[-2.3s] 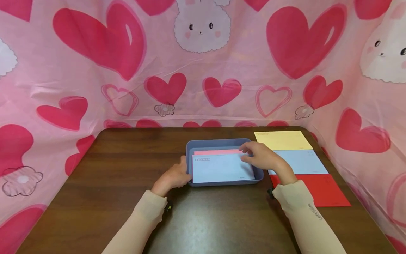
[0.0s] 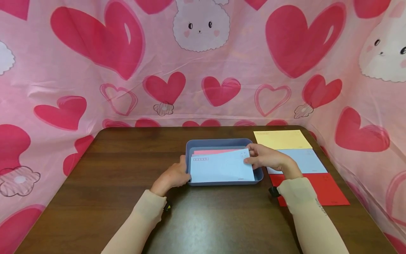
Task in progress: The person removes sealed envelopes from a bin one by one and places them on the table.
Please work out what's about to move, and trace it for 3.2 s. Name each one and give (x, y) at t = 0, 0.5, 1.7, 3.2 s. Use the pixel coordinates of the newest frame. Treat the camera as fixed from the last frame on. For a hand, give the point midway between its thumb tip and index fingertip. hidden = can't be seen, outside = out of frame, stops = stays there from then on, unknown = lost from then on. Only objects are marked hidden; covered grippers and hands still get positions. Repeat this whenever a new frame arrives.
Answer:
light blue envelope: (221, 167) (221, 165) (226, 161) (276, 168)
right hand: (247, 160) (244, 157) (248, 152) (304, 162)

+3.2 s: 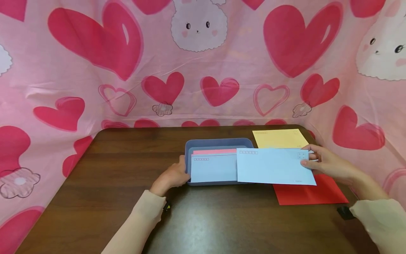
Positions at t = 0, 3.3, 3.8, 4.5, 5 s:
light blue envelope: (275, 167) hidden hidden (343, 226) (343, 226)

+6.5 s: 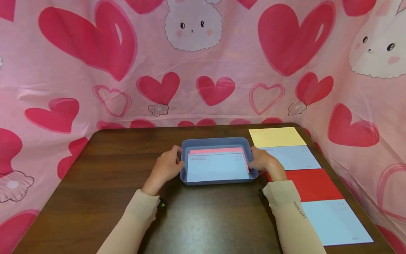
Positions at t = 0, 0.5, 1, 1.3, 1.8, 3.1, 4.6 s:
left hand: (181, 158) (192, 159) (195, 163) (197, 166) (199, 167) (198, 160) (192, 157)

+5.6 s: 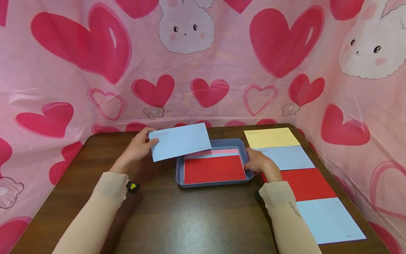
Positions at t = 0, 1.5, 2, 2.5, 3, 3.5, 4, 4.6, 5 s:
light blue envelope: (180, 142) (146, 144) (148, 146) (151, 147) (152, 146) (156, 145) (160, 144) stops
left hand: (156, 136) (124, 137) (126, 138) (128, 141) (129, 141) (132, 140) (137, 139) stops

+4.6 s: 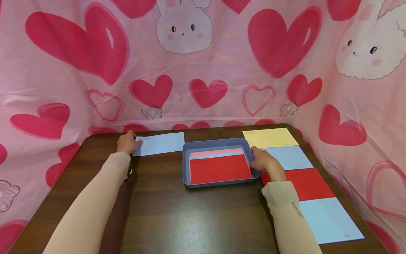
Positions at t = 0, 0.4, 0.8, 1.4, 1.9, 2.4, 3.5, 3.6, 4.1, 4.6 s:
red envelope: (219, 169) (219, 169) (219, 169) (219, 169) (219, 169) (221, 170) (222, 169) (223, 168) (218, 166) (209, 156)
left hand: (136, 140) (136, 139) (136, 139) (146, 132) (190, 152) (198, 166) (198, 164) (199, 164) (195, 158) (184, 148)

